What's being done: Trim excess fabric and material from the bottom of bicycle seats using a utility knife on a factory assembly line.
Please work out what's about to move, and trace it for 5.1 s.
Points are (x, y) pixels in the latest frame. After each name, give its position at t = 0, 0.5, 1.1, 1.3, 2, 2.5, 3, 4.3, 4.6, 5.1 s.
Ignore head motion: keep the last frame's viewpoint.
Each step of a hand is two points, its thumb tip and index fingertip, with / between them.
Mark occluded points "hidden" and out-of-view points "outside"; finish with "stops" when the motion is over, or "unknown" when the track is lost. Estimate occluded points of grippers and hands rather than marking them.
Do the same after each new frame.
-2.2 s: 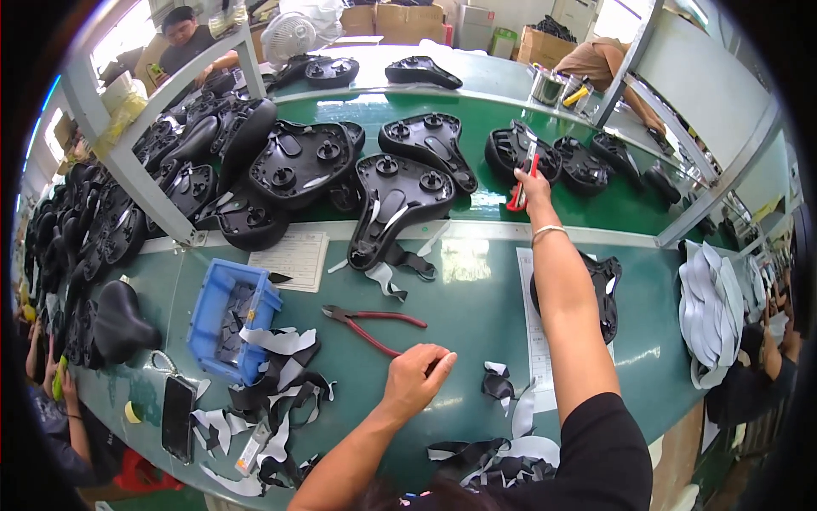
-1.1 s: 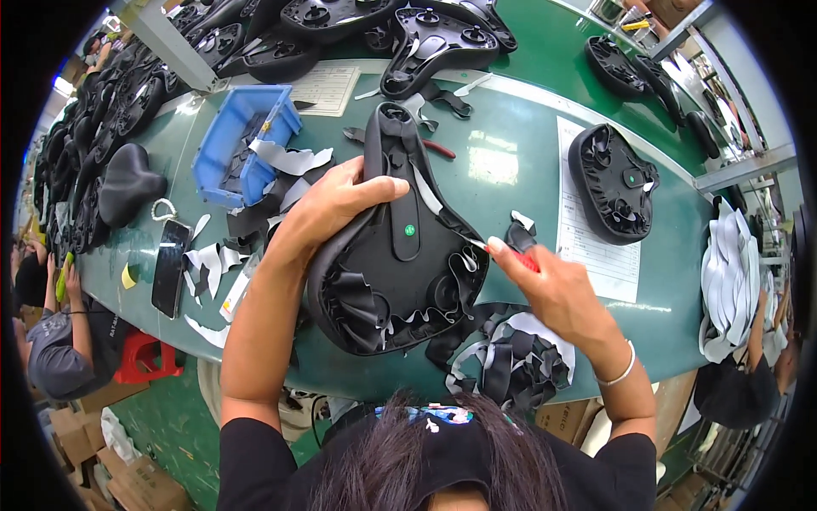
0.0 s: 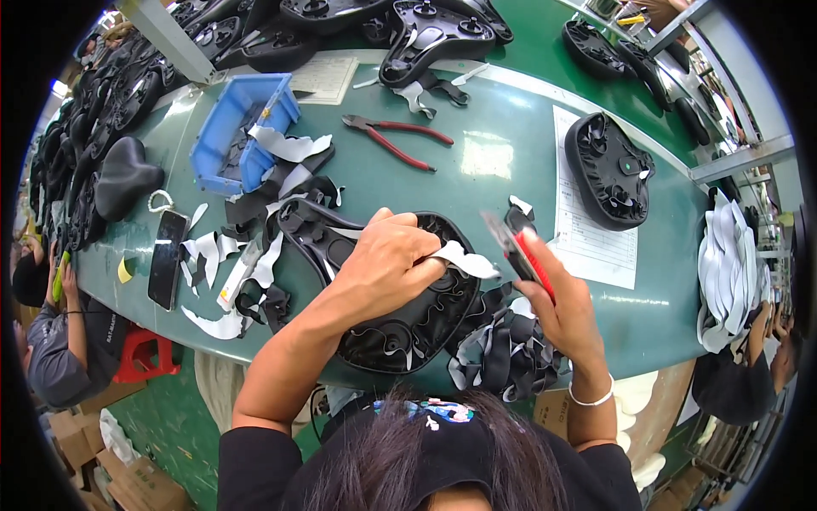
red utility knife: (526, 258) (495, 299) (509, 214) (491, 230) (515, 268) (523, 327) (528, 293) (549, 270) (547, 270) (497, 288)
black bicycle seat: (389, 291) (392, 283) (419, 261) (361, 290) (418, 314) (417, 310) (410, 317) outside stops
black bicycle seat: (594, 49) (594, 49) (594, 49) (594, 49) (594, 49) (594, 49) (594, 49) (468, 198) (415, 217) (405, 239)
black and white fabric strip: (457, 259) (381, 216) (405, 187) (348, 217) (436, 277) (345, 176) (391, 245) hidden hidden hidden
dark gray fabric offcut: hidden hidden hidden hidden hidden hidden hidden (531, 229) (466, 204) (466, 204)
left hand: (443, 262)/(419, 266) (363, 212)/(391, 185) (367, 156)/(405, 173) (271, 196)/(331, 240) (456, 275)/(447, 268) (183, 119)/(203, 126) (407, 242)/(398, 231) (382, 161)/(429, 155) (408, 165)/(408, 166) (384, 180)/(378, 192)
right hand: (512, 290)/(520, 234) (496, 328)/(500, 281) (533, 237)/(509, 206) (527, 246)/(492, 219) (538, 296)/(526, 249) (526, 361)/(528, 318) (538, 292)/(533, 279) (528, 281)/(534, 262) (525, 297)/(533, 251) (502, 321)/(502, 273)

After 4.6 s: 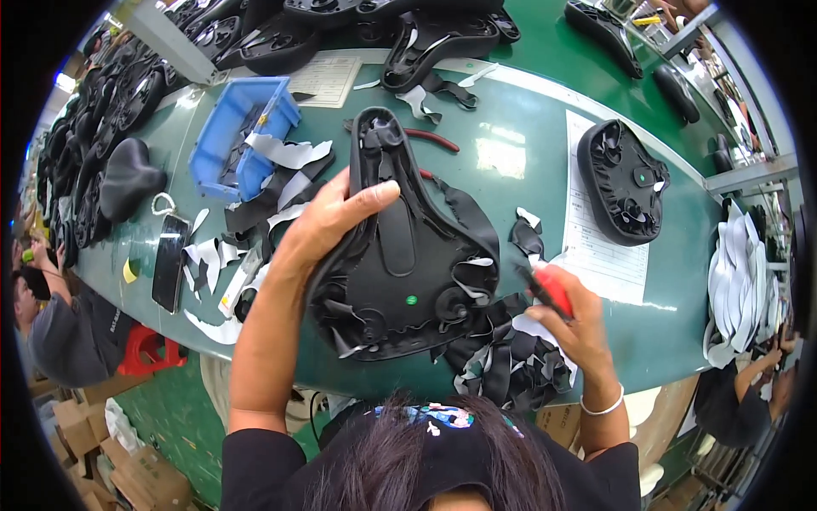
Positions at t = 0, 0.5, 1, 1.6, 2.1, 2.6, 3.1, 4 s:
red utility knife: (549, 291) (497, 306) (483, 248) (492, 294) (486, 307) (497, 305) (509, 296) (504, 391)
black bicycle seat: (398, 262) (390, 281) (373, 345) (359, 347) (345, 340) (370, 297) (374, 354) (430, 367)
black and white fabric strip: hidden hidden hidden (446, 293) (349, 232) (384, 176) (266, 305) (309, 300)
left hand: (403, 183)/(408, 179) (380, 197)/(376, 206) (329, 259)/(323, 243) (448, 275)/(422, 280) (295, 197)/(315, 232) (377, 167)/(376, 179) (151, 259)/(214, 315) (180, 253)/(218, 244)
right hand: (525, 317)/(535, 271) (502, 338)/(503, 291) (483, 276)/(507, 214) (512, 314)/(501, 269) (489, 342)/(496, 291) (513, 319)/(502, 275) (537, 320)/(510, 280) (517, 409)/(517, 374)

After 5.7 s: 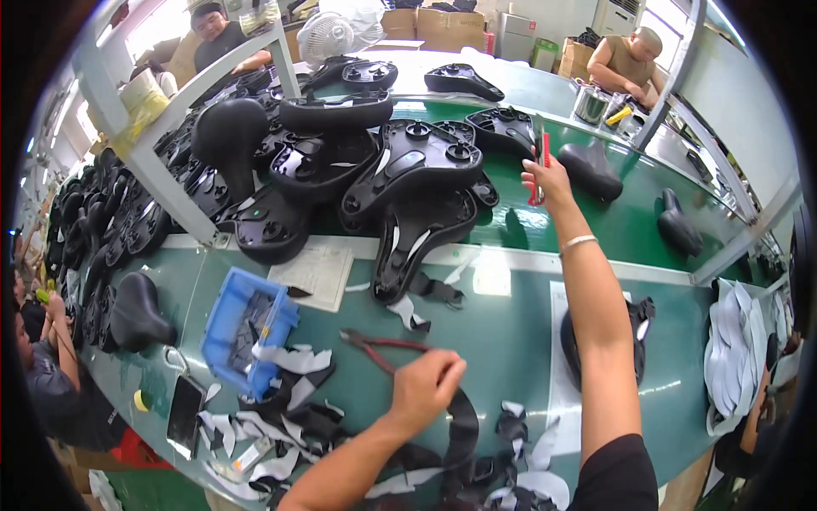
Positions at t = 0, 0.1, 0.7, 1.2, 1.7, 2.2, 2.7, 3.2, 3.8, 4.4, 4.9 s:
red utility knife: (541, 166) (506, 142) (576, 296) (517, 444) (492, 492) (529, 425) (526, 473) (508, 453) (481, 445) (490, 471) (493, 496)
black bicycle seat: (506, 132) (502, 134) (524, 242) (401, 473) (405, 479) (408, 491) (417, 503) (425, 500) outside (422, 505) outside
black and white fabric strip: hidden hidden hidden hidden hidden (491, 451) (473, 452) (458, 433) (386, 488) (424, 485) (337, 460)
left hand: (457, 362)/(452, 358) (467, 374)/(461, 371) (423, 339)/(445, 337) (390, 400)/(389, 382) (372, 403)/(365, 393) (324, 448)/(298, 430) (477, 460)/(453, 465) (472, 440)/(462, 432) (360, 481)/(404, 496) (429, 489)/(412, 483) (288, 436)/(299, 450)
right hand: (520, 161)/(527, 154) (491, 137)/(500, 134) (563, 298)/(561, 287) (516, 460)/(522, 425) outside/(499, 486) (506, 451)/(517, 410) (526, 482)/(532, 453) (517, 476)/(516, 446) (512, 448)/(475, 440) (520, 490)/(498, 463) outside/(497, 487)

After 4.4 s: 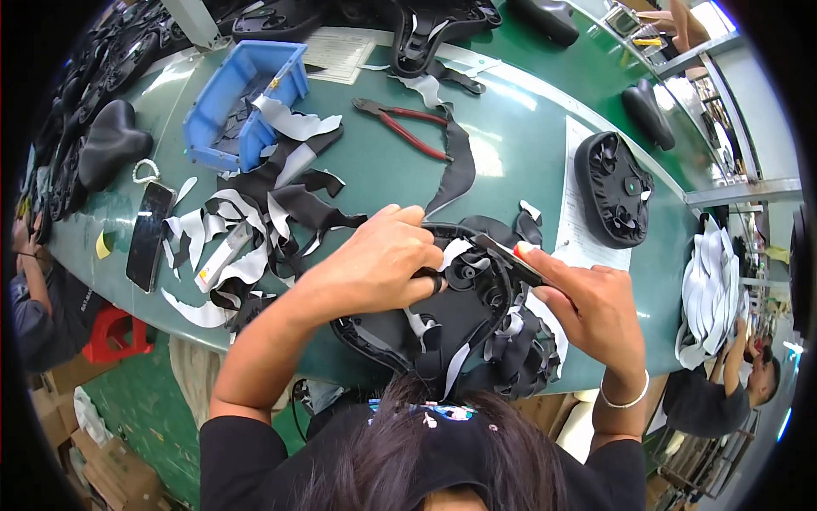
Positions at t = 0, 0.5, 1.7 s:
red utility knife: (513, 261) (508, 305) (530, 135)
black bicycle seat: (428, 307) (408, 300) (493, 276)
black and white fabric strip: (431, 278) (344, 200) (486, 260)
left hand: (436, 286)/(417, 275) (289, 154)/(293, 193) (463, 245)/(442, 201)
right hand: (543, 294)/(526, 246) (521, 337)/(515, 290) (527, 141)/(529, 131)

